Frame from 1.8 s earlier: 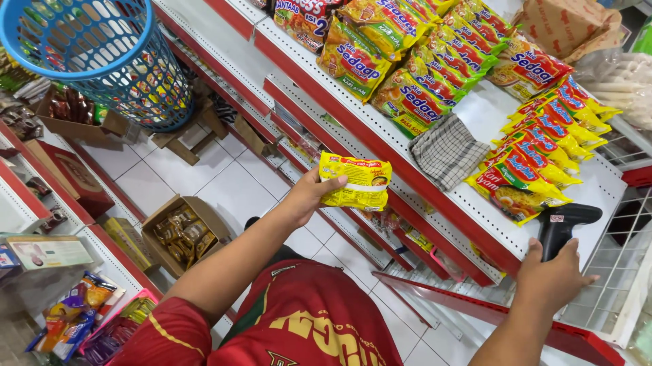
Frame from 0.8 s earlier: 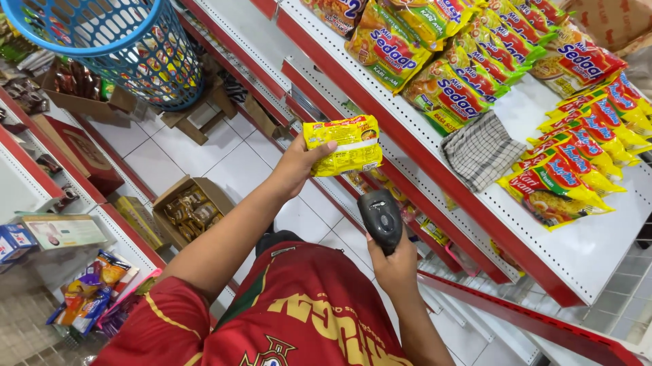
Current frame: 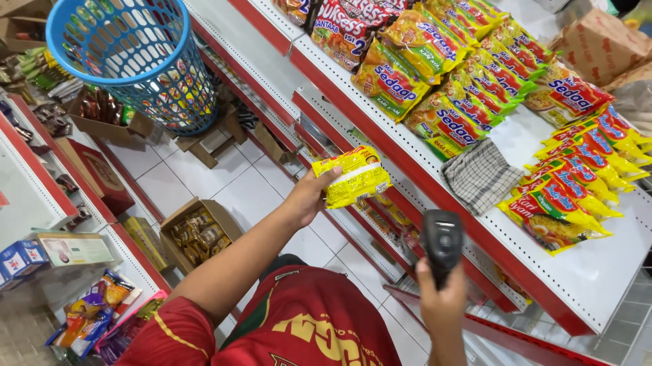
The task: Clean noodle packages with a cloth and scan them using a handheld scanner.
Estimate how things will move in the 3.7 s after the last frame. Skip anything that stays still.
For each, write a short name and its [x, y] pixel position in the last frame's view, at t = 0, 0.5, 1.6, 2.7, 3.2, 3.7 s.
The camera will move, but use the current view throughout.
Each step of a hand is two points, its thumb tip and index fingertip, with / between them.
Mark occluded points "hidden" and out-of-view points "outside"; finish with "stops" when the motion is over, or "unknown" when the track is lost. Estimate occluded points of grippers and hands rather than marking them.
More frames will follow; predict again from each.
black handheld barcode scanner: [442, 244] [628, 286] [646, 281] stops
yellow Indomie noodle packet: [352, 177] [395, 235] [608, 271] [589, 240] stops
left hand: [338, 168]/[342, 160] [370, 222]/[377, 223] [543, 252]/[544, 214] [530, 229]/[539, 195] [503, 217]/[510, 196] [501, 206]/[519, 196]
right hand: [423, 266]/[433, 256] [590, 293]/[645, 303] [573, 278]/[592, 261] [550, 250]/[602, 258] [560, 262]/[603, 265] [551, 268]/[581, 267]

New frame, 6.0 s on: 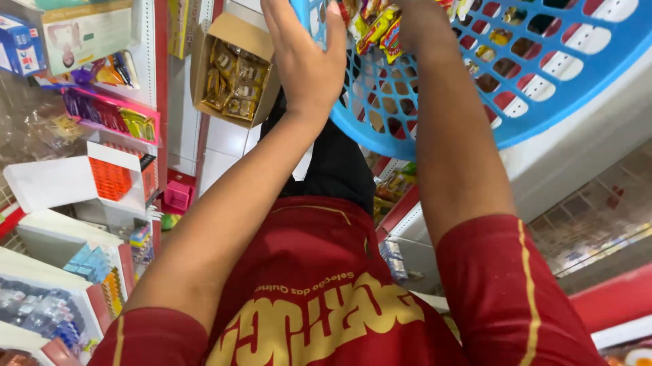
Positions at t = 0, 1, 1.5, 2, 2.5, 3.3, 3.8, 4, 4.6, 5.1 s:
grey checkered cloth: outside outside outside outside outside outside outside outside outside [483, 352]
yellow Indomie noodle packet: hidden [435, 0] [382, 123] [443, 228] outside outside outside outside [487, 353] outside
left hand: [336, 8]/outside outside [378, 121]/[390, 109] [445, 220]/[452, 222] outside/[497, 362] outside outside outside [516, 345]/[507, 347] outside

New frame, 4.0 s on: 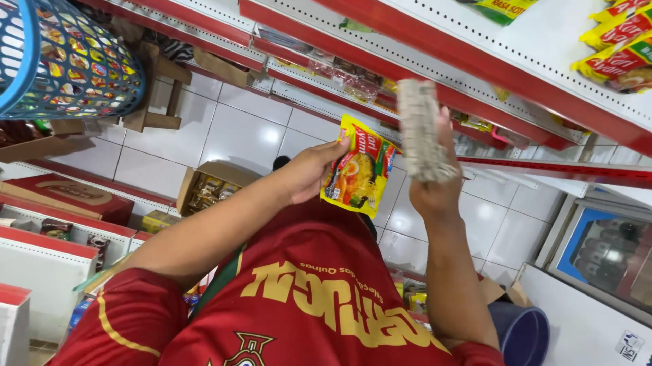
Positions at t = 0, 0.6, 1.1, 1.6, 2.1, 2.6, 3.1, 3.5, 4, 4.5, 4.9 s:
black handheld barcode scanner: outside outside outside outside outside outside outside outside [628, 162] [511, 191] outside
grey checkered cloth: [423, 132] [458, 171] [361, 138] [598, 30] [544, 28] stops
yellow Indomie noodle packet: [360, 167] [332, 141] [332, 156] [350, 146] [364, 127] [377, 134] [463, 169] [480, 158] [454, 135] [446, 128] [467, 146]
left hand: [346, 140]/[367, 150] [320, 113]/[342, 117] [332, 89]/[379, 106] [338, 107]/[366, 120] [334, 101]/[351, 100] [353, 86]/[366, 99] [489, 141]/[466, 124] [504, 121]/[484, 121] [468, 93]/[455, 99] [462, 86]/[449, 90] [440, 126]/[454, 123]
right hand: [423, 153]/[442, 123] [442, 189]/[457, 161] [358, 169]/[359, 132] [544, 67]/[598, 52] [401, 149]/[398, 133] [396, 170]/[388, 162] [507, 170]/[493, 175] outside [609, 194]/[629, 171] [523, 213]/[527, 192] outside

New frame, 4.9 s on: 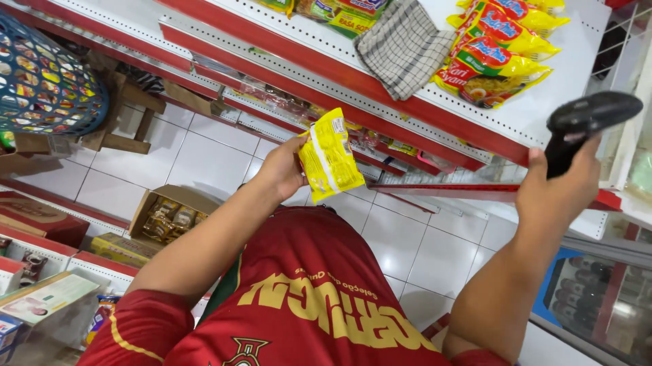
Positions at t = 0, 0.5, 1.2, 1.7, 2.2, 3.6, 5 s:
black handheld barcode scanner: [581, 124] [561, 79] [501, 149] stops
yellow Indomie noodle packet: [330, 156] [368, 179] [579, 50] [549, 27] [503, 61] stops
left hand: [305, 136]/[322, 135] [345, 160]/[351, 158] [542, 66]/[523, 13] [528, 5]/outside unknown
right hand: [530, 158]/[589, 132] [538, 114]/[584, 93] [620, 83]/[619, 73] [586, 29]/[577, 44] [629, 69]/[630, 66] outside outside

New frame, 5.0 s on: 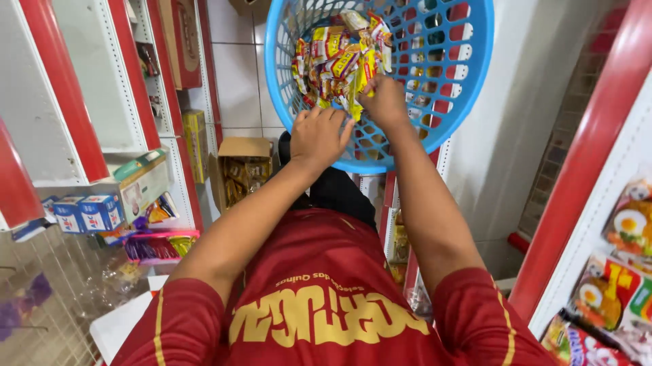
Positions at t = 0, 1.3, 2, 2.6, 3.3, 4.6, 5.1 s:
yellow Indomie noodle packet: [361, 83] outside outside outside outside outside outside
left hand: [353, 123]/[342, 122] outside outside outside outside outside outside
right hand: [361, 102]/[373, 95] outside outside outside outside outside outside

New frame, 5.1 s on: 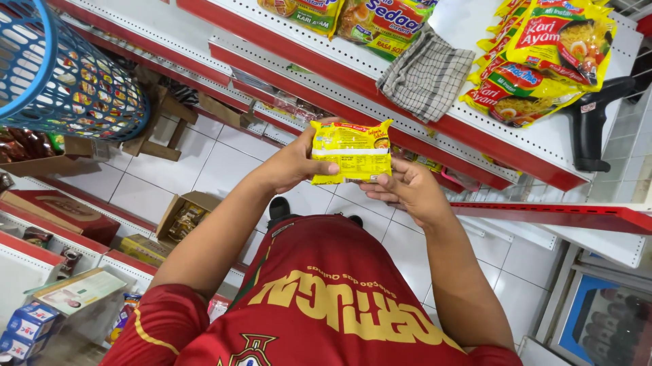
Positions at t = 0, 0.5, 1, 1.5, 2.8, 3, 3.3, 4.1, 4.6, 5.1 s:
black handheld barcode scanner: [592, 115] [592, 115] [606, 107] [398, 171] [594, 128] [580, 115] [593, 109] [622, 138] stops
yellow Indomie noodle packet: [350, 151] [370, 140] [355, 124] [277, 105] [321, 120] [349, 127] [394, 141] outside outside outside
left hand: [337, 169]/[338, 127] [361, 153]/[332, 95] [346, 139]/[313, 92] [274, 125]/[247, 87] [298, 128]/[308, 109] [325, 135]/[338, 115] [375, 151]/[386, 130] outside [457, 66]/[447, 41] [307, 138]/[303, 127]
right hand: [380, 174]/[371, 163] [483, 156]/[481, 151] [580, 136]/[633, 121] [396, 199]/[396, 180] [552, 155]/[608, 138] [555, 140]/[602, 126] [568, 131]/[625, 113] outside outside [610, 24]/[607, 21]

